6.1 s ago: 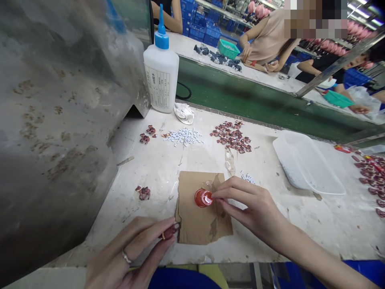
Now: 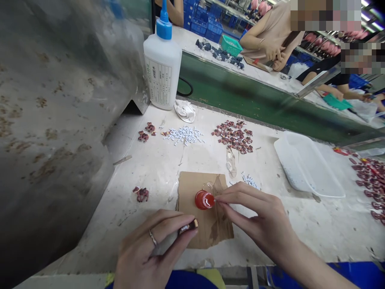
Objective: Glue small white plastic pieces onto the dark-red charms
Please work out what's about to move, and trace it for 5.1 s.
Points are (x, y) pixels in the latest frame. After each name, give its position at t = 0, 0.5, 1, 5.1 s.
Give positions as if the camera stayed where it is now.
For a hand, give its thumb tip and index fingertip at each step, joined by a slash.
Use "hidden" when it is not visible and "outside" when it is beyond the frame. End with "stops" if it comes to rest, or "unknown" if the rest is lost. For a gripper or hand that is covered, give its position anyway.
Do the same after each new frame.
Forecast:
dark-red charm: (188, 227) (194, 230) (200, 229) hidden
small white plastic piece: (214, 200) (205, 225) hidden hidden
left hand: (195, 234)/(191, 222) (195, 234)/(199, 226) (200, 234)/(203, 230) unknown
right hand: (224, 203)/(215, 204) (212, 227)/(206, 234) (226, 238)/(208, 229) (223, 204)/(218, 205)

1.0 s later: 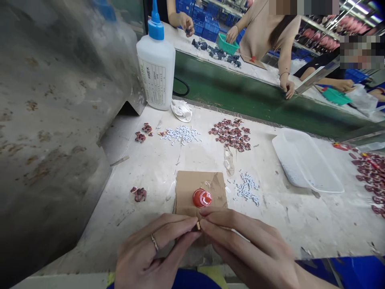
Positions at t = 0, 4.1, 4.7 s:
right hand: (221, 235)/(203, 226) (219, 202)/(215, 203) (223, 208)/(218, 211)

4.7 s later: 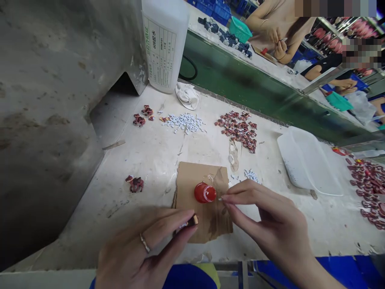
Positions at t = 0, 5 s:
right hand: (229, 205)/(225, 208) (242, 195)/(238, 196)

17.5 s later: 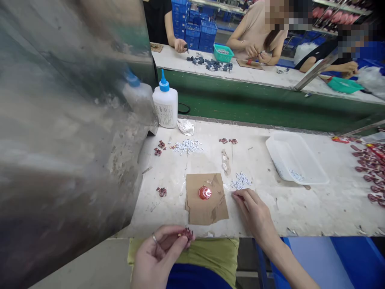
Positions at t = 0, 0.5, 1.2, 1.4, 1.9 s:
dark-red charm: (186, 234) (196, 227) (191, 216) (198, 215) (202, 215)
small white plastic piece: hidden (229, 194) (210, 192) (211, 202) hidden
left hand: (190, 232)/(185, 231) (202, 231)/(200, 218) (196, 219)/(195, 211) (201, 218)/(202, 210) (203, 220)/(205, 210)
right hand: (236, 197)/(232, 198) (233, 197)/(230, 199) (217, 194)/(210, 195) (216, 203)/(212, 204) (214, 215)/(208, 216)

